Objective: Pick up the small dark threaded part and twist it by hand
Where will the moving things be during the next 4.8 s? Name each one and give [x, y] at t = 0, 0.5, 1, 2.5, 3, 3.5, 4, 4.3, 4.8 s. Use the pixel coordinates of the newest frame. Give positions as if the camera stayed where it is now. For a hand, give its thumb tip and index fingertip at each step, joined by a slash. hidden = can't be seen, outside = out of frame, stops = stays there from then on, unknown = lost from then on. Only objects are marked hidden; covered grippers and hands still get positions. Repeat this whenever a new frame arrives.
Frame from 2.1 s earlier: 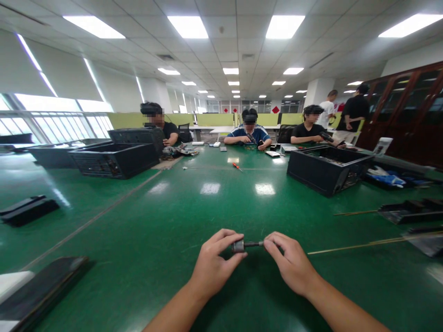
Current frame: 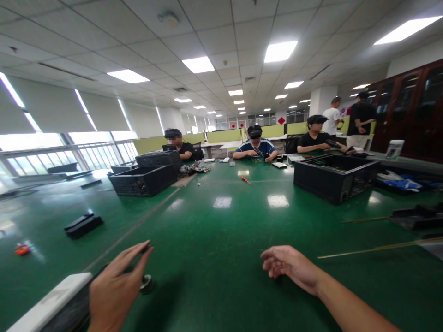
metal cylinder with dark shaft: [145, 282] [145, 282] [146, 278] [252, 258] stops
right hand: [272, 250]/[263, 259] [271, 252]/[263, 260] [271, 253]/[262, 261] [263, 261]/[262, 268] [264, 262]/[262, 265] stops

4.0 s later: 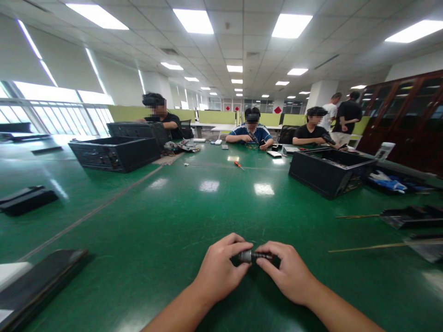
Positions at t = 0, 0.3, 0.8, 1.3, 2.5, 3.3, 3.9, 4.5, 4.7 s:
right hand: [259, 259]/[255, 260] [259, 260]/[255, 260] [260, 261]/[256, 261] [261, 261]/[257, 260] [261, 260]/[259, 263] [263, 261]/[262, 262] [263, 259]/[262, 263] [265, 259]/[263, 260] [266, 259]/[264, 260]

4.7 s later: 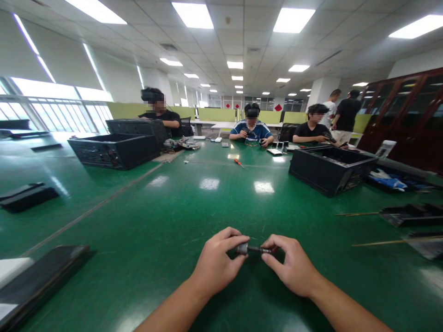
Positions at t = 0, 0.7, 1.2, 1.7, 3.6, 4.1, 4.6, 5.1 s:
metal cylinder with dark shaft: [244, 249] [242, 248] [243, 247] [241, 244] hidden [122, 269] [160, 241] [184, 223]
left hand: [242, 255]/[251, 243] [241, 252]/[250, 241] [240, 252]/[249, 241] [239, 249]/[247, 237] [177, 227]/[171, 212] unknown
right hand: [265, 256]/[264, 257] [268, 255]/[266, 255] [269, 255]/[266, 253] [271, 252]/[268, 251] [262, 247]/[251, 251] [258, 258]/[250, 258] [258, 261]/[249, 256] [260, 255]/[251, 247]

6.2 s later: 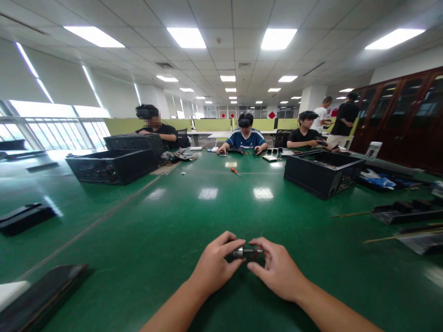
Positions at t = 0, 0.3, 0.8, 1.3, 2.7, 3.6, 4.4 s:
metal cylinder with dark shaft: [239, 253] [242, 253] [243, 255] [241, 247] [241, 248] [236, 245] [236, 244]
small dark spring-like threaded part: [255, 253] [257, 254] [260, 255] [259, 252] [260, 251] [264, 249] [268, 248]
right hand: [252, 266]/[249, 248] [253, 262]/[250, 253] [254, 261]/[251, 258] [254, 256]/[252, 256] [258, 256]/[257, 255] [260, 253]/[260, 253] [262, 252]/[263, 254]

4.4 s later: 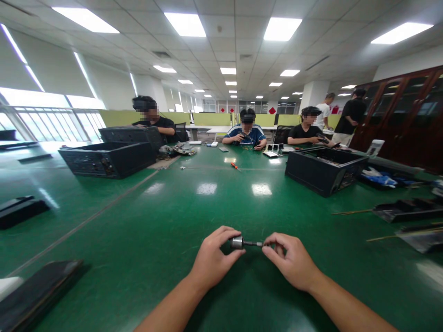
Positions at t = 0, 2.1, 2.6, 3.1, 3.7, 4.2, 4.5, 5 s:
metal cylinder with dark shaft: [239, 243] hidden [112, 284] [128, 271] [247, 250] [248, 253] stops
small dark spring-like threaded part: [270, 245] hidden hidden hidden hidden [264, 255] stops
right hand: [264, 249]/[264, 251] [269, 268]/[254, 260] [265, 275]/[252, 265] [263, 269]/[251, 247] [262, 262]/[258, 231] [259, 263]/[256, 259] stops

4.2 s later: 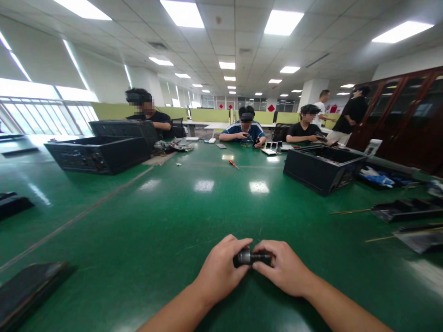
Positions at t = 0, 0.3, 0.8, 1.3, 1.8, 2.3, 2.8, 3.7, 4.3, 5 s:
metal cylinder with dark shaft: [245, 257] [245, 258] [246, 259] [245, 258] [245, 257] [244, 257] [242, 256] [240, 255] [238, 254] [235, 249]
small dark spring-like threaded part: [262, 257] [262, 258] [261, 257] [261, 256] [261, 256] [260, 256] [260, 254] [259, 254] [267, 254] [273, 249]
left hand: [244, 265]/[253, 243] [244, 265]/[254, 244] [243, 263]/[252, 244] [242, 264]/[250, 245] [243, 264]/[249, 245] [241, 263]/[249, 244] [239, 262]/[247, 243] [238, 261]/[247, 243] [237, 260]/[245, 241] [236, 253]/[241, 240]
right hand: [255, 265]/[253, 261] [255, 264]/[254, 263] [255, 262]/[253, 263] [257, 263]/[257, 263] [258, 263]/[258, 263] [259, 262]/[258, 262] [259, 261]/[258, 261] [262, 262]/[261, 260] [263, 259]/[262, 261] [271, 256]/[268, 254]

